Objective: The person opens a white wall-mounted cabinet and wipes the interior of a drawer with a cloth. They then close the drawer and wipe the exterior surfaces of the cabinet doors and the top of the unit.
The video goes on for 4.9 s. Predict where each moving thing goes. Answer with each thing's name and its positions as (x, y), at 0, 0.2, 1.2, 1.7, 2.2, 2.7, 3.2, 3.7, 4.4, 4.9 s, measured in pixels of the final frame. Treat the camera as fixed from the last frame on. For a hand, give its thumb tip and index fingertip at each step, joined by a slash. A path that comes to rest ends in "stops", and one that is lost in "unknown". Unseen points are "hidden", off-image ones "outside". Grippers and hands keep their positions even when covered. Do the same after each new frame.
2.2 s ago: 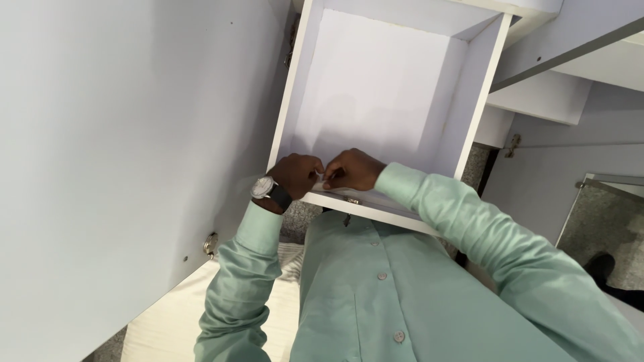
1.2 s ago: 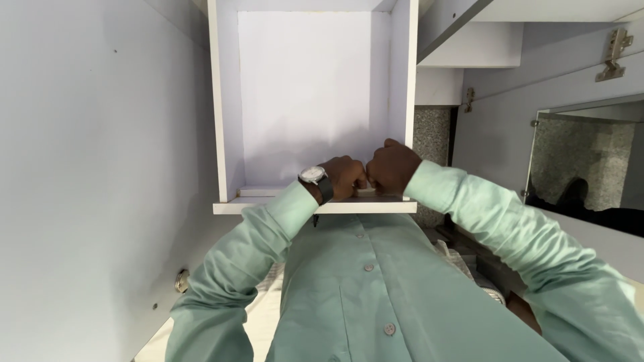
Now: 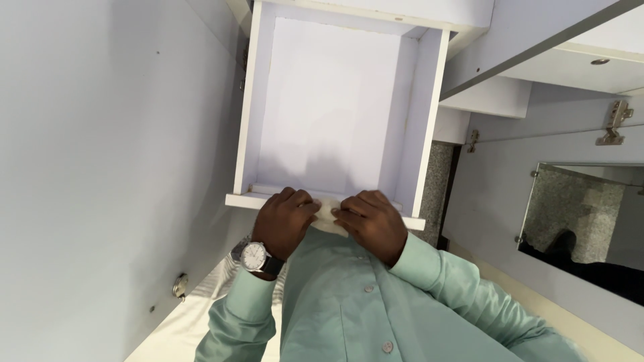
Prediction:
cream folded cloth: (328, 215) (340, 182) (377, 31) outside outside outside outside stops
white drawer with lock: (336, 113) (349, 95) (367, 32) outside outside outside (382, 6) (422, 17) (388, 10) (388, 10)
bunch of black-headed keys: (326, 227) (326, 227) (326, 227) (326, 227) (326, 227) (326, 227) (326, 227) (326, 227) (373, 42) (368, 47)
left hand: (314, 219)/(316, 207) (321, 186)/(325, 174) (350, 63)/(354, 53) (374, 16)/(376, 7) outside outside (341, 7)/outside (377, 11)/outside (373, 43)/(368, 32) (376, 42)/(368, 36)
right hand: (340, 222)/(336, 212) (352, 188)/(345, 180) (381, 69)/(376, 51) (401, 11)/(397, 9) outside outside (436, 17)/outside (488, 20)/(502, 6) (375, 38)/(376, 42) (380, 38)/(370, 44)

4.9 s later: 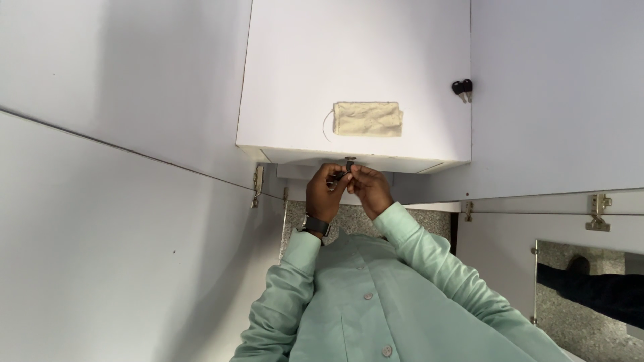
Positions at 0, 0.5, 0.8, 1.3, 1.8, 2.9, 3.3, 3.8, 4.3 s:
cream folded cloth: (367, 119) (367, 119) (367, 119) (367, 119) (367, 119) (377, 150) (375, 139) (368, 120) (401, 204)
bunch of black-headed keys: (346, 170) (356, 177) (354, 175) (352, 179) (342, 197) (286, 169) (275, 120) (199, 24) (199, 24)
left hand: (350, 175)/(343, 169) (364, 183)/(355, 173) (354, 183)/(350, 182) (353, 184)/(347, 187) (342, 205)/(338, 205) (299, 169)/(287, 158) (287, 134)/(275, 121) (358, 143)/(350, 140) (389, 204)/(381, 197)
right hand: (354, 167)/(346, 171) (364, 174)/(354, 175) (359, 173)/(352, 185) (351, 179)/(355, 184) (344, 198)/(345, 198) (337, 162)/(339, 150) (338, 159)/(350, 126) (359, 145)/(366, 117) (402, 215)/(394, 199)

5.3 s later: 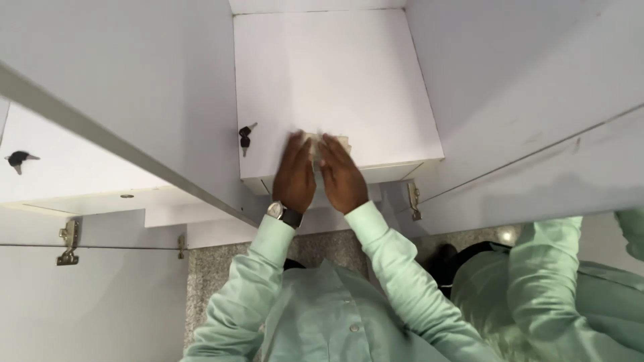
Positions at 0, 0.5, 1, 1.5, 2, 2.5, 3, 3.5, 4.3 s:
cream folded cloth: (322, 146) (302, 95) (356, 81) (401, 102) (303, 139) (238, 151) (368, 141) (389, 138) (243, 151)
left hand: (308, 157)/(308, 139) (305, 118)/(294, 98) (357, 98)/(351, 78) (394, 124)/(395, 100) (300, 175)/(295, 146) (247, 191)/(233, 159) (366, 163)/(365, 144) (383, 157)/(386, 140) (241, 176)/(241, 157)
right hand: (326, 164)/(318, 140) (303, 116)/(297, 94) (345, 102)/(353, 74) (385, 125)/(398, 99) (297, 170)/(302, 138) (244, 180)/(237, 153) (362, 164)/(367, 143) (388, 158)/(397, 139) (252, 170)/(247, 159)

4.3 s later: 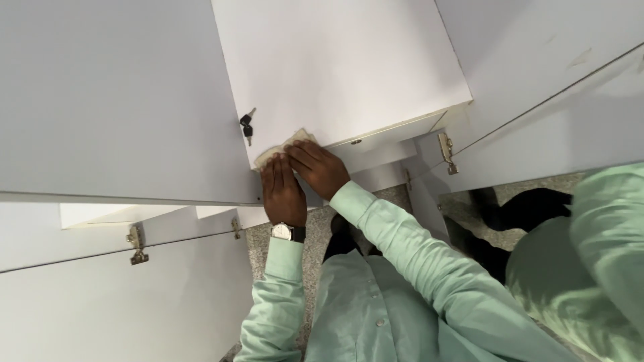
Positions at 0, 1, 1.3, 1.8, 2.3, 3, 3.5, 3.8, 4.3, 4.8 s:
cream folded cloth: (284, 149) (382, 92) stops
white drawer with lock: (356, 146) (356, 146) (356, 146) (376, 154) (376, 159) (392, 167) (390, 173) (392, 179) (383, 223) (382, 224)
left hand: (287, 173)/(283, 155) (331, 163)/(327, 162) (307, 173)/(312, 173) (283, 181)/(304, 179) (289, 183)/(307, 186) (361, 178)/(342, 168) (378, 205)/(347, 202) (382, 229)/(351, 222) (383, 310)/(354, 302) (379, 332)/(354, 325)
right hand: (296, 165)/(289, 156) (442, 137)/(442, 130) (460, 138)/(437, 145) (461, 127)/(435, 138) (458, 135)/(430, 142) (418, 146)/(427, 149) (429, 162)/(434, 172) (437, 189)/(441, 198) (435, 282)/(441, 290) (432, 302)/(436, 311)

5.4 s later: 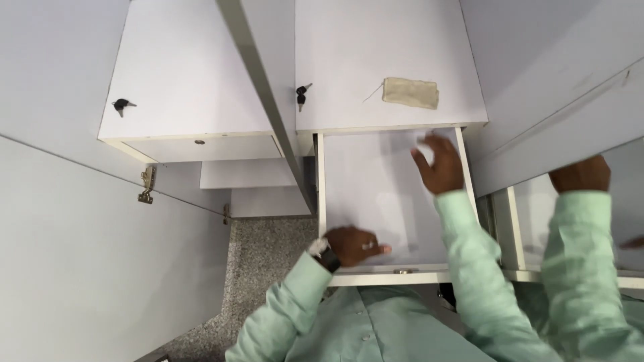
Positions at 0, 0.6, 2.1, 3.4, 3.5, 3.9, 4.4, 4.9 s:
cream folded cloth: (411, 93) (342, 114) (314, 166) (324, 240) (325, 248) (329, 282) (327, 295) (327, 303)
left hand: (391, 253)/(366, 260) (334, 136)/(324, 114) (318, 173)/(309, 169) (326, 267)/(317, 262) (326, 277)/(318, 272) (324, 313)/(321, 308) (315, 326)/(311, 318) (308, 341)/(302, 329)
right hand: (414, 150)/(422, 141) (361, 125)/(355, 103) (312, 162)/(318, 158) (319, 254)/(323, 248) (321, 265)/(324, 259) (324, 302)/(328, 295) (325, 339)/(325, 321) (324, 353)/(321, 339)

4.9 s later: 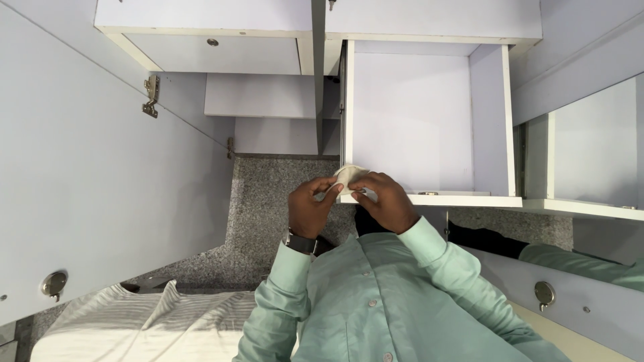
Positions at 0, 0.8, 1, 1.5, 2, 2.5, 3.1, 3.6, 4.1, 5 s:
cream folded cloth: (350, 178) (342, 197) (346, 200) (393, 204) (446, 206) (489, 205) (507, 190) (494, 169) (508, 59) (511, 43)
left hand: (341, 186)/(334, 178) (333, 212)/(337, 207) (338, 214)/(343, 209) (382, 218)/(385, 213) (428, 224)/(434, 218) (466, 219)/(471, 215) (483, 206)/(492, 203) (465, 183)/(483, 186) (485, 65)/(496, 65) (496, 63)/(500, 59)
right hand: (354, 198)/(352, 187) (349, 214)/(347, 199) (359, 219)/(353, 204) (404, 224)/(395, 207) (454, 227)/(449, 210) (493, 223)/(491, 209) (506, 213)/(510, 194) (501, 175)/(502, 155) (516, 78)/(519, 72) (505, 62)/(505, 63)

